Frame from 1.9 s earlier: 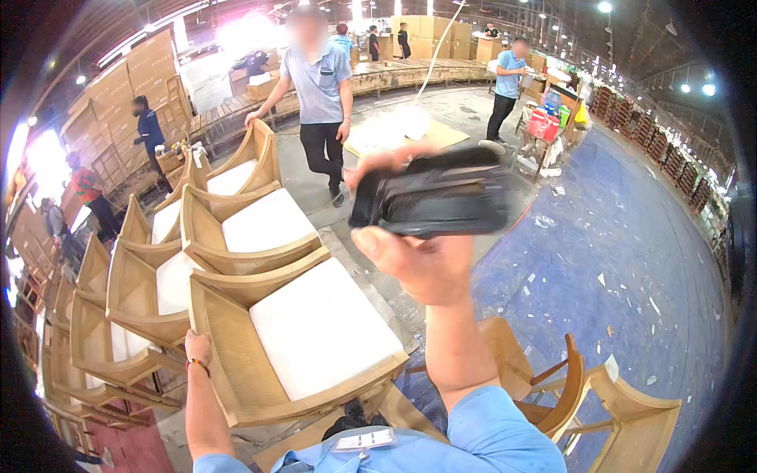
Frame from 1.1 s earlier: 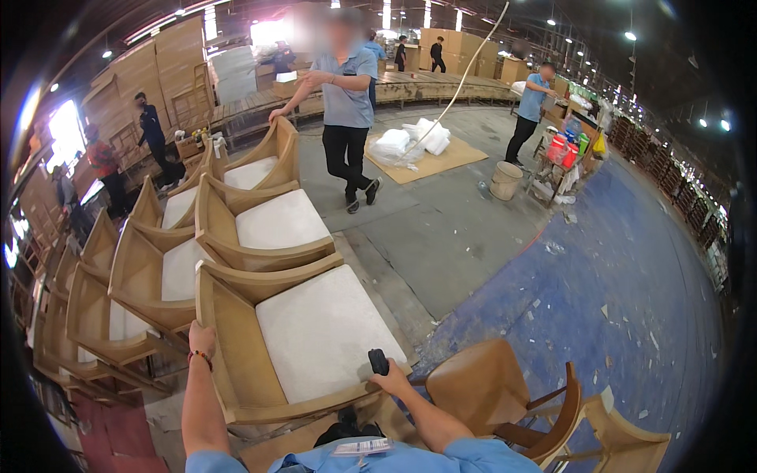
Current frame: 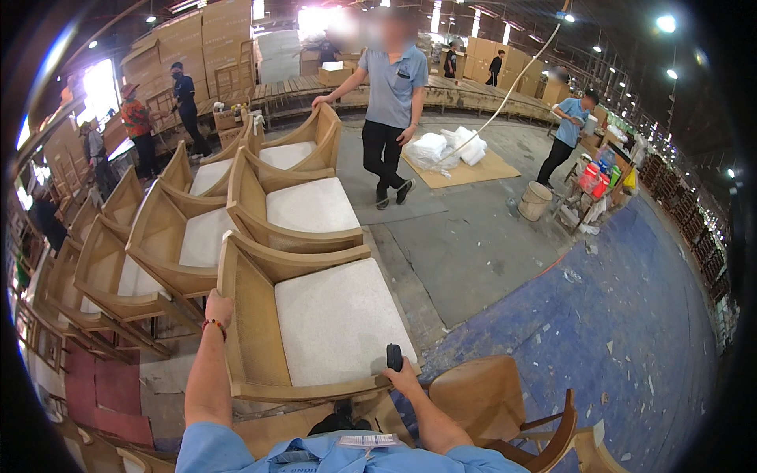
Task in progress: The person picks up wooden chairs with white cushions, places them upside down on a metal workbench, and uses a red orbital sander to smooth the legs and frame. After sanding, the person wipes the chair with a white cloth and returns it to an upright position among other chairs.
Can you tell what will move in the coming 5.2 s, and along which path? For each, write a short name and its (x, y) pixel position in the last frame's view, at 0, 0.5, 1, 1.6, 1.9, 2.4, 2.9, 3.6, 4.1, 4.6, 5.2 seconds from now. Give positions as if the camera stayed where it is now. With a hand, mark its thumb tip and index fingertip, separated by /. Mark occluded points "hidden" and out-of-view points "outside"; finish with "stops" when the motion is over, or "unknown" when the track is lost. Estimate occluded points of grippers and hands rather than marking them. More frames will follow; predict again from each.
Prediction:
small black handheld device: (394, 357) (393, 358) (392, 358) (391, 358) (388, 360) (373, 436) (235, 427) (169, 375) (146, 360) (113, 359) (112, 403)
left hand: (228, 299)/(223, 294) (227, 300)/(221, 293) (227, 299)/(222, 294) (231, 297)/(224, 294) (222, 309)/(228, 307) (249, 461)/(255, 464) (209, 433)/(210, 426) (163, 387)/(166, 386) (143, 365)/(149, 365) (110, 360)/(120, 361) (110, 399)/(118, 407)
right hand: (383, 371)/(397, 358) (382, 372)/(397, 358) (382, 372)/(396, 359) (382, 374)/(392, 358) (382, 377)/(394, 356) (369, 448)/(381, 432) (238, 440)/(241, 424) (172, 379)/(173, 375) (147, 359)/(151, 362) (110, 351)/(116, 356) (108, 346)/(113, 350)

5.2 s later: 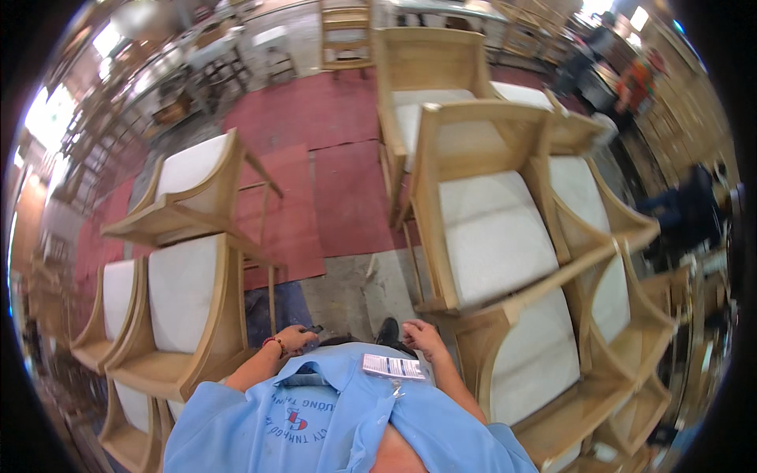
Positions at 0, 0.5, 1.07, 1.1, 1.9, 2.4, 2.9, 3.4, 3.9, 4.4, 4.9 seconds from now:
small black handheld device: (311, 331) (289, 279) (268, 149) (267, 145) (228, 146) (190, 113) (186, 83) (184, 55) (173, 73) (155, 115) (152, 124)
left hand: (316, 339)/(311, 338) (293, 280)/(294, 292) (270, 152)/(271, 162) (270, 148)/(270, 157) (230, 145)/(235, 150) (192, 115)/(194, 118) (187, 83)/(190, 87) (185, 55)/(186, 58) (174, 73)/(176, 76) (157, 113)/(159, 118) (153, 123)/(154, 129)
right hand: (403, 325)/(402, 324) (379, 220)/(379, 224) (375, 193)/(378, 195) (373, 187)/(376, 189) (266, 78)/(268, 80) (267, 88)/(270, 90) (238, 59)/(239, 61) (252, 68)/(255, 71) (221, 59)/(225, 61) (175, 70)/(177, 72) (164, 84)/(166, 78)

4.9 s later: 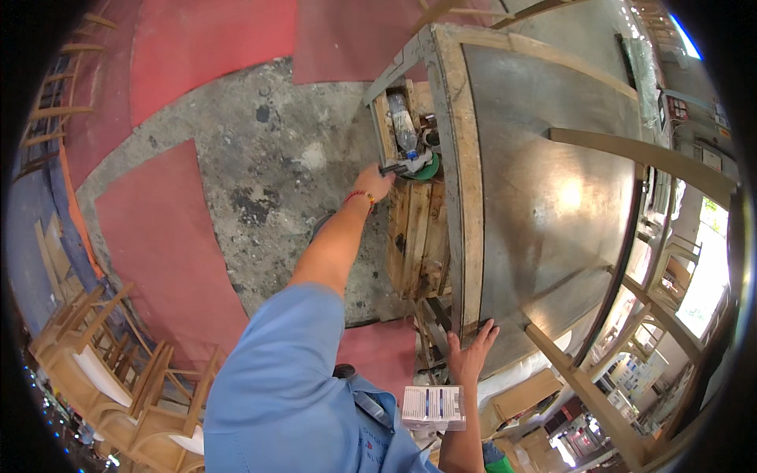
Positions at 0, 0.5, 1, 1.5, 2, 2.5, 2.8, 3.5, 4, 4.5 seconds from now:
small black handheld device: (392, 169) (413, 172) (415, 172) (398, 170) hidden hidden hidden hidden hidden hidden
left hand: (393, 175)/(377, 169) (412, 177)/(399, 167) (409, 173)/(393, 168) (384, 176)/(374, 171) (286, 233)/(283, 229) (348, 234)/(342, 233) (333, 247)/(327, 245) (398, 133)/(387, 126) unknown
right hand: (452, 335)/(494, 321) (454, 342)/(504, 325) (453, 347)/(504, 328) (450, 337)/(499, 320) (451, 320)/(479, 307) (376, 345)/(383, 335) (371, 349)/(374, 344) (505, 404)/(510, 389) unknown

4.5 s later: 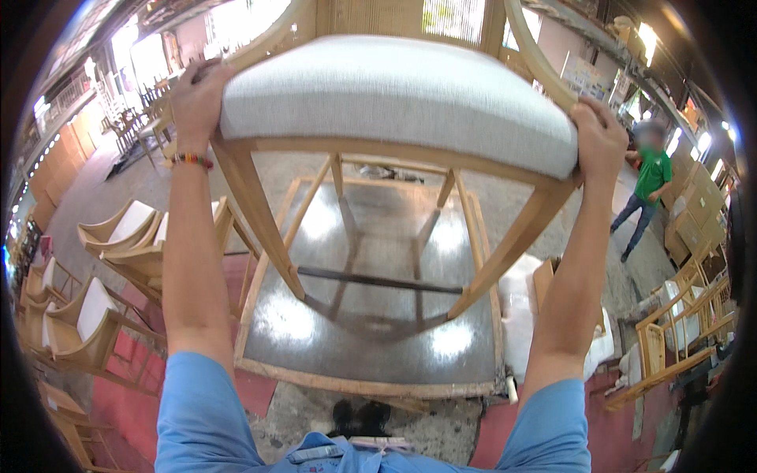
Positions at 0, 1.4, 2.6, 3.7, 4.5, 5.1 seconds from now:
wooden chair with white cushion: (396, 124) hidden (638, 398) (614, 327) (600, 317) (603, 315)
left hand: (228, 68)/(216, 63) (336, 454)/(370, 414) unknown

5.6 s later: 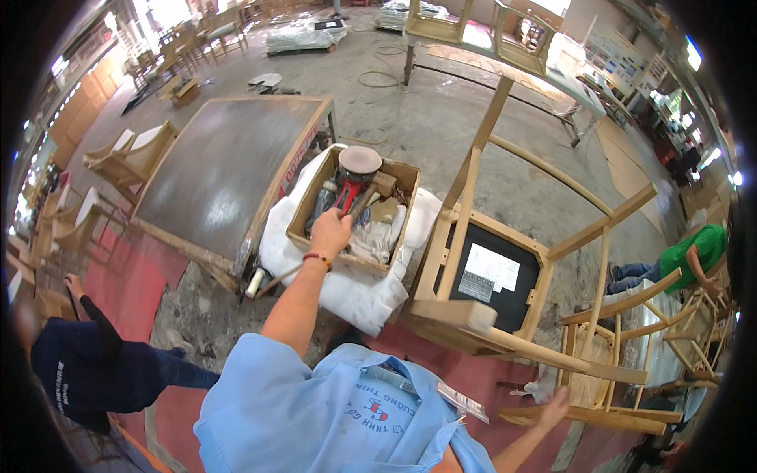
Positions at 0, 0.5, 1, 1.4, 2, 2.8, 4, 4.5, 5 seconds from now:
wooden chair with white cushion: (491, 278) (491, 278) (491, 278) (491, 278) (486, 274) (480, 275) (504, 286) (516, 298) (535, 311)
red orbital sander: (350, 189) (352, 185) (391, 210) outside (557, 435) (553, 405) (662, 424) (681, 396) (669, 394)
left hand: (352, 220)/(343, 223) (350, 223)/(344, 226) (316, 333)/(358, 296) outside (500, 344)/(503, 323) (492, 359)/(496, 336) (621, 384)/(626, 366) stops
right hand: (562, 387)/(559, 386) (416, 387)/(423, 384) (344, 395)/(411, 322) outside (543, 447)/(585, 406) (534, 415)/(579, 377) (659, 429)/(672, 404) (676, 403)/(685, 381) (669, 401)/(678, 379)

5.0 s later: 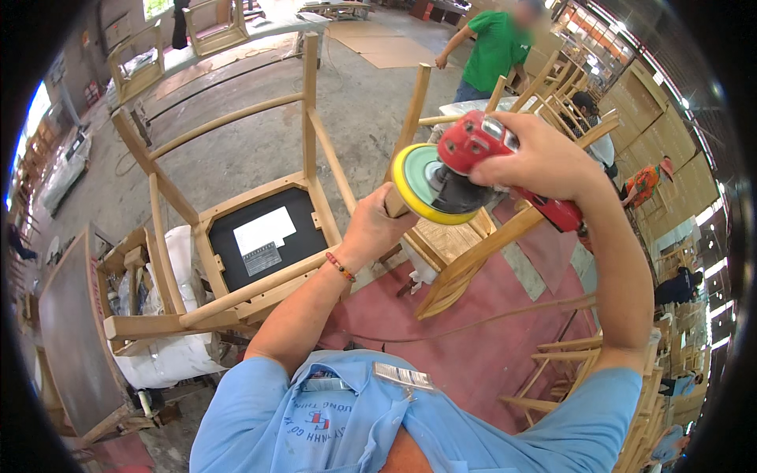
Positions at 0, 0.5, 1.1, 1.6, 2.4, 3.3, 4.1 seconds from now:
wooden chair with white cushion: (267, 240) (261, 229) (246, 208) (241, 210) (232, 243) (210, 245) (214, 246)
red orbital sander: (483, 160) (452, 28) (340, 17) (348, 9) (258, 6) (147, 63) outside
left hand: (423, 211)/(410, 197) (328, 116)/(312, 108) (330, 65)/(324, 62) (328, 64)/(321, 63) (49, 111)/(47, 116) (153, 131)/(147, 126) (157, 141)/(149, 132)
right hand: (483, 167)/(486, 134) (438, 25)/(446, 25) (328, 15)/(343, 13) (336, 11)/(350, 8) (245, 5)/(259, 1) (132, 76)/(153, 57) outside

